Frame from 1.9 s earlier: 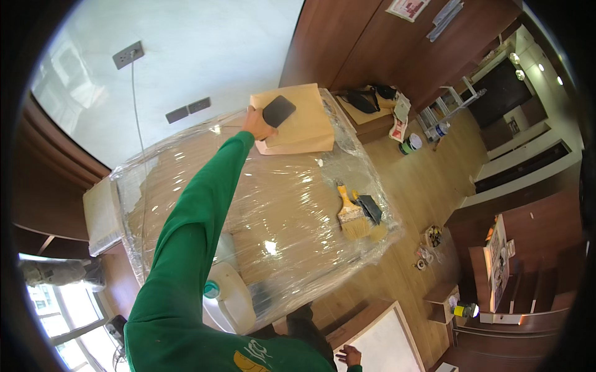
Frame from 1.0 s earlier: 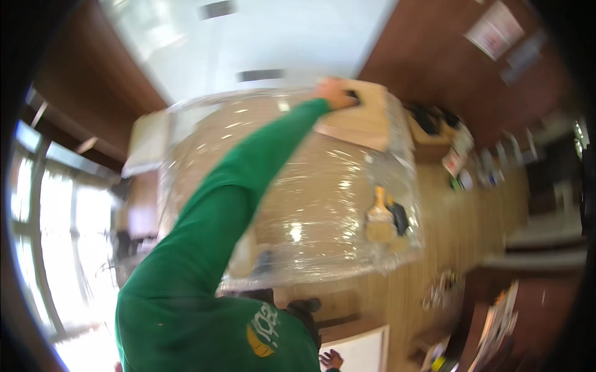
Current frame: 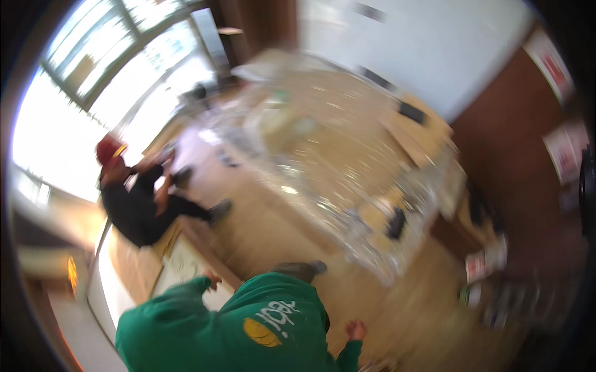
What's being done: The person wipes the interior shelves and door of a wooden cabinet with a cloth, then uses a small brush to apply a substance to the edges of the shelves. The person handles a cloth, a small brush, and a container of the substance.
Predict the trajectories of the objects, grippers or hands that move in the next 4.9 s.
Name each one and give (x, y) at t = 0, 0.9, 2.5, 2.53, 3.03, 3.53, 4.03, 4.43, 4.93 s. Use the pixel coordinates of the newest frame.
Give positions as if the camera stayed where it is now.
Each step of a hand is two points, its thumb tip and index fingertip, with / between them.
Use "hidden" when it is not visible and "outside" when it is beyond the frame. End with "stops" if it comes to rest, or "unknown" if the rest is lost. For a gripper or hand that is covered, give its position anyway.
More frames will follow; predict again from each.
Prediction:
left hand: (214, 292)/(222, 283) (434, 288)/(419, 280) (449, 323)/(445, 321) (450, 324)/(446, 320) (439, 343)/(440, 341) outside/(408, 370) outside unknown
right hand: (358, 319)/(357, 320) outside outside outside outside outside outside outside outside

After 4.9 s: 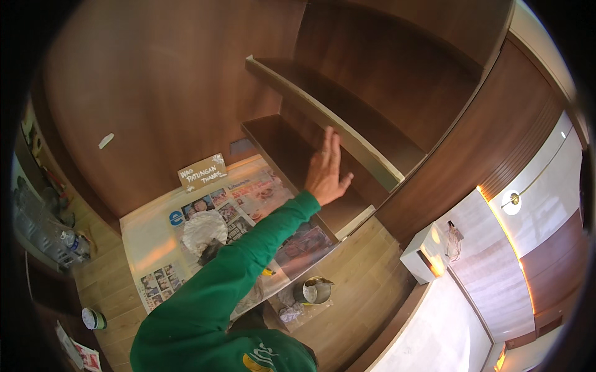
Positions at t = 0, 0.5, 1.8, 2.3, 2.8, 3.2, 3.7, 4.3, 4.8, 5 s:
left hand: (346, 173)/(332, 131) (328, 140)/(327, 135) (273, 94)/(247, 69) (291, 117)/(288, 108) (336, 126)/(338, 123) (389, 152)/(376, 138) (429, 197)/(419, 180) (305, 309)/(303, 302) (313, 303)/(312, 307) (298, 288)/(302, 294)
right hand: (331, 360)/(333, 361) (338, 356)/(340, 359) (335, 321)/(335, 324) (338, 343)/(336, 346) (328, 358)/(326, 360) (334, 362)/(329, 363) (346, 351)/(340, 352) (388, 341)/(383, 338) (374, 333)/(382, 337) (366, 332)/(370, 336)

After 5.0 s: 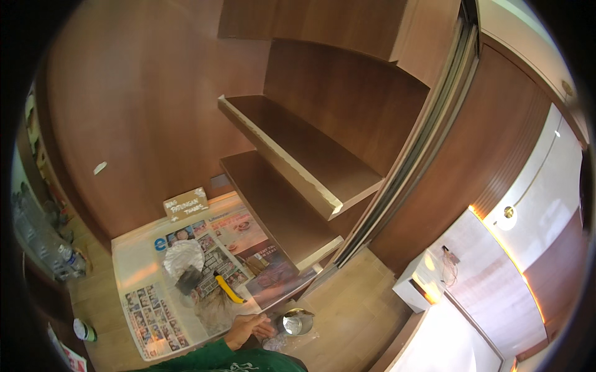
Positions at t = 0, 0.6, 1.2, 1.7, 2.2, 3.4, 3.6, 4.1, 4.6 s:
left hand: (262, 315)/(269, 322) (226, 273)/(230, 277) (210, 283)/(214, 282) (204, 284)/(208, 286) (206, 287)/(211, 287) (196, 285)/(196, 284) (189, 281)/(191, 280) (211, 234)/(215, 235) (174, 248)/(171, 248)
right hand: (349, 364)/(355, 367) (427, 283)/(430, 277) (335, 134)/(329, 114) (286, 102)/(276, 95) (281, 97)/(275, 82) (292, 102)/(284, 95) (308, 112)/(299, 102) (203, 321)/(192, 301) outside

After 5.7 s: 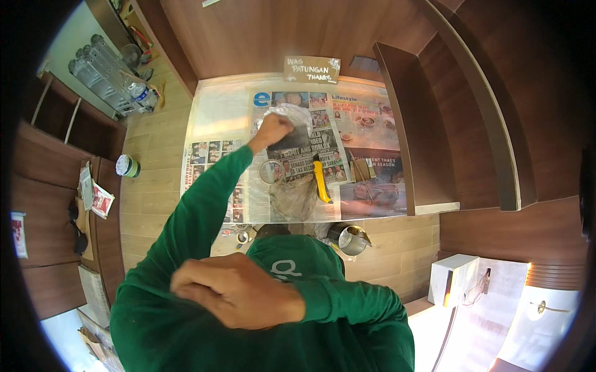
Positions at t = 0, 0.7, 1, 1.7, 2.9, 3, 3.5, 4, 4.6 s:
stained beige cloth: (293, 198) (306, 201) (367, 241) (396, 230) (385, 262) (383, 262) (389, 263) (399, 253) (409, 258)
left hand: (289, 126)/(288, 126) (291, 156)/(290, 147) (317, 221)/(339, 191) (374, 244)/(390, 227) (383, 241)/(385, 232) (387, 247)/(387, 237) (400, 251)/(402, 238) (395, 227)/(398, 218) (404, 237)/(408, 231)
right hand: (193, 285)/(190, 280) (313, 205)/(316, 199) (374, 270)/(378, 256) (414, 234)/(403, 213) (400, 253)/(403, 240) (398, 255)/(403, 242) (398, 255)/(413, 240) (414, 254)/(419, 237) (437, 332)/(474, 304)

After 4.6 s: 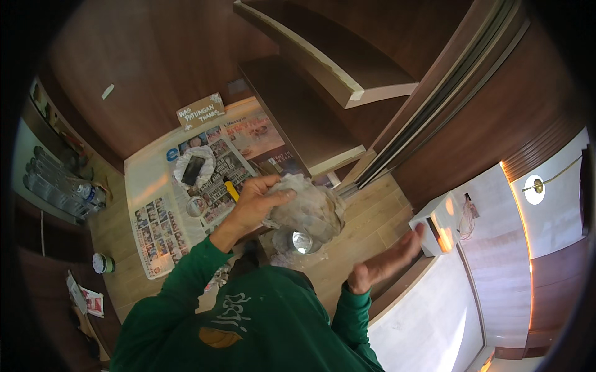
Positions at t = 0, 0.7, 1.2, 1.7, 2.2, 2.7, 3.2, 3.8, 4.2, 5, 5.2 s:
stained beige cloth: (305, 210) (309, 226) (305, 252) (475, 146) outside outside outside outside outside outside (448, 11)
left hand: (292, 195)/(296, 190) (300, 205)/(295, 181) (313, 232)/(320, 232) (235, 154)/(238, 153) (218, 170)/(219, 169) (216, 169)/(218, 172) (209, 175)/(210, 177) (206, 182)/(207, 184) (194, 173)/(197, 174) (219, 72)/(224, 62) (290, 6)/(289, 4)
right hand: (378, 267)/(419, 219) (320, 220)/(317, 210) (323, 222)/(321, 214) (463, 128)/(468, 105) outside outside outside outside outside outside (447, 20)/(427, 5)

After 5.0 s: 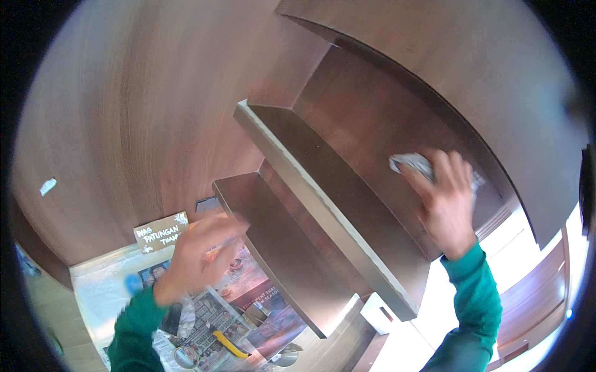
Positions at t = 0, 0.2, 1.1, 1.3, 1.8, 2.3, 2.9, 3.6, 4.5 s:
stained beige cloth: (426, 169) (497, 256) (417, 362) (410, 367) outside outside outside outside outside
wooden upper cabinet door: (512, 112) (512, 112) (512, 112) (512, 112) (512, 112) (512, 112) (512, 112) (514, 108) (488, 55)
left hand: (234, 245)/(240, 232) (321, 149)/(313, 138) (438, 331)/(450, 308) (459, 259)/(467, 222) (479, 226)/(477, 180) (477, 233)/(475, 203) (515, 204)/(540, 201) (503, 166)/(559, 180) unknown
right hand: (425, 188)/(408, 165) (492, 261)/(486, 247) (418, 359)/(424, 347) (413, 363)/(419, 352) outside/(405, 368) outside/(395, 366) outside/(385, 369) (378, 367)/(379, 358) (406, 360)/(403, 351)

